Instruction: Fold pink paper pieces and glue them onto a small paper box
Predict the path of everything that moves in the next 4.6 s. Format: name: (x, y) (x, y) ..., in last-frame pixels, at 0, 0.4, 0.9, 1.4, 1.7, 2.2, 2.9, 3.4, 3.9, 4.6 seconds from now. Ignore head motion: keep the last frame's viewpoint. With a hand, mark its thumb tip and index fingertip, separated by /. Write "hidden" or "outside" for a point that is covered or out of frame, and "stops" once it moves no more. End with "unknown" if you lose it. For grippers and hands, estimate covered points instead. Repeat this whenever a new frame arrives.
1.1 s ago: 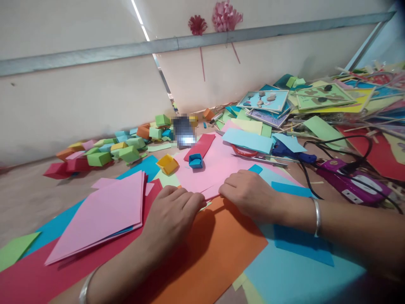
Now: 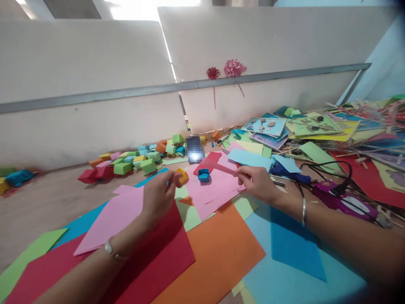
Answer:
narrow folded pink paper strip: (228, 171) (199, 196) (207, 179) (193, 189) (197, 194) (201, 199) (198, 193) (200, 193) (202, 193) (196, 194)
left hand: (182, 178)/(185, 187) (202, 194)/(200, 204) (211, 198)/(211, 197) (209, 196)/(203, 209) (208, 196)/(204, 213) (217, 218)/(213, 225) (217, 218)/(219, 230) (216, 222)/(215, 233) (215, 222)/(211, 233) (211, 221)/(217, 229)
right hand: (239, 178)/(234, 183) (222, 209)/(219, 214) (224, 197)/(226, 194) (224, 210)/(216, 212) (219, 213)/(215, 217) (223, 220)/(215, 223) (217, 219)/(218, 221) (219, 218)/(221, 220) (216, 218)/(218, 218) (218, 216)/(216, 217)

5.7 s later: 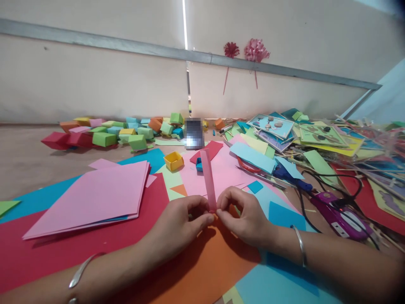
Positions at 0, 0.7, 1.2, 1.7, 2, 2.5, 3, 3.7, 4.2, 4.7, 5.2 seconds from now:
narrow folded pink paper strip: (208, 181) (218, 176) (213, 182) (216, 183) (215, 189) (216, 189) (213, 180) (209, 220) (221, 255) (220, 260) (218, 257)
left hand: (213, 214)/(211, 223) (213, 212)/(209, 216) (211, 210)/(207, 216) (208, 211)/(207, 216) (206, 213)/(210, 220) (206, 217)/(209, 225) (218, 213)/(210, 216) (219, 215)/(210, 217) (220, 216)/(211, 217) (219, 220)/(212, 218) (217, 208)/(207, 208)
right hand: (221, 211)/(222, 212) (220, 210)/(212, 211) (220, 211)/(215, 214) (224, 216)/(216, 218) (223, 219)/(215, 221) (227, 224)/(215, 228) (224, 219)/(217, 225) (221, 218)/(218, 213) (227, 215)/(216, 219) (223, 220)/(218, 217) (222, 213)/(216, 222)

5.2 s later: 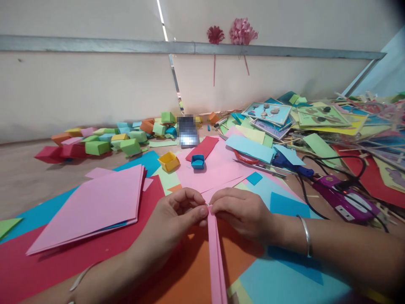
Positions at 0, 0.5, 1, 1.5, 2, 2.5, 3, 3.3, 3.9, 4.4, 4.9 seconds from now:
narrow folded pink paper strip: (216, 255) (204, 191) (205, 187) (200, 191) (214, 252) (219, 243) (222, 246) (220, 249) (212, 198) (211, 200) (205, 214)
left hand: (212, 206)/(203, 207) (211, 209)/(207, 208) (211, 210)/(208, 210) (213, 217)/(208, 208) (218, 220)/(208, 223) (211, 217)/(211, 219) (214, 215)/(208, 216) (216, 214)/(205, 213) (213, 209)/(204, 211) (213, 218)/(210, 216) (217, 223)/(206, 220)
right hand: (218, 211)/(212, 220) (216, 210)/(215, 208) (217, 210)/(219, 208) (212, 218)/(213, 209) (220, 221)/(217, 218) (213, 216)/(215, 210) (218, 218)/(215, 210) (218, 216)/(214, 218) (212, 210)/(214, 211) (214, 210)/(214, 210) (215, 219)/(213, 218)

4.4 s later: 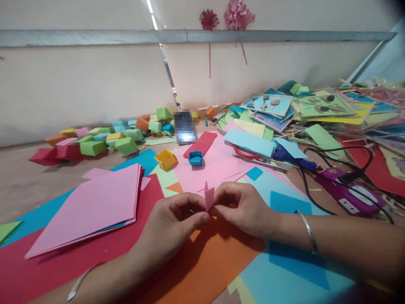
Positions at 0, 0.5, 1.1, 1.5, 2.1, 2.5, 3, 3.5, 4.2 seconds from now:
narrow folded pink paper strip: (209, 198) (203, 213) (208, 239) (213, 238) (207, 235) (204, 202) (209, 197) (207, 200) (210, 229)
left hand: (211, 216)/(208, 214) (215, 222)/(204, 219) (213, 211)/(208, 214) (218, 217)/(210, 213) (206, 204)/(197, 198) (210, 205)/(202, 202) (210, 205)/(203, 206) (210, 212)/(205, 208) (211, 221)/(205, 224)
right hand: (212, 208)/(212, 208) (213, 218)/(212, 216) (216, 215)/(211, 218) (217, 216)/(214, 214) (211, 214)/(205, 224) (211, 207)/(212, 207) (207, 209)/(211, 201) (213, 212)/(211, 209) (217, 220)/(212, 219)

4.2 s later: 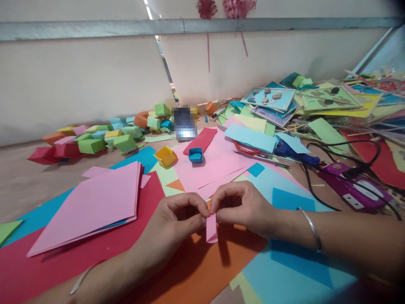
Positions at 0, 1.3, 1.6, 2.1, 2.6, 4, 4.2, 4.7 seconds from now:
narrow folded pink paper strip: (211, 227) (208, 215) (206, 204) (210, 198) (206, 204) (211, 214) (213, 218) (209, 208)
left hand: (212, 218)/(206, 221) (208, 203)/(197, 205) (209, 203)/(201, 203) (213, 206)/(209, 201) (213, 211)/(208, 207) (217, 212)/(211, 207) (219, 215)/(211, 200) (210, 206)/(201, 206)
right hand: (218, 218)/(213, 216) (215, 208)/(211, 221) (216, 204)/(211, 212) (218, 199)/(216, 204) (212, 208)/(211, 204) (218, 211)/(214, 217) (217, 214)/(215, 216) (216, 206)/(214, 219)

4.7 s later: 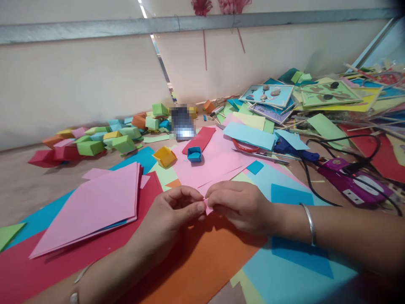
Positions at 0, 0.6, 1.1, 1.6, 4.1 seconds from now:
narrow folded pink paper strip: (208, 206) (208, 202) (206, 203) (211, 209) (204, 146)
rectangular pink paper piece: (217, 167) (217, 167) (217, 167) (217, 167) (210, 177)
left hand: (208, 204)/(200, 204) (212, 209)/(209, 204) (212, 204)/(202, 203) (213, 213)/(209, 212) unknown
right hand: (215, 204)/(212, 218) (213, 201)/(210, 201) (213, 206)/(212, 207) (220, 207)/(215, 210) (229, 172)/(222, 171)

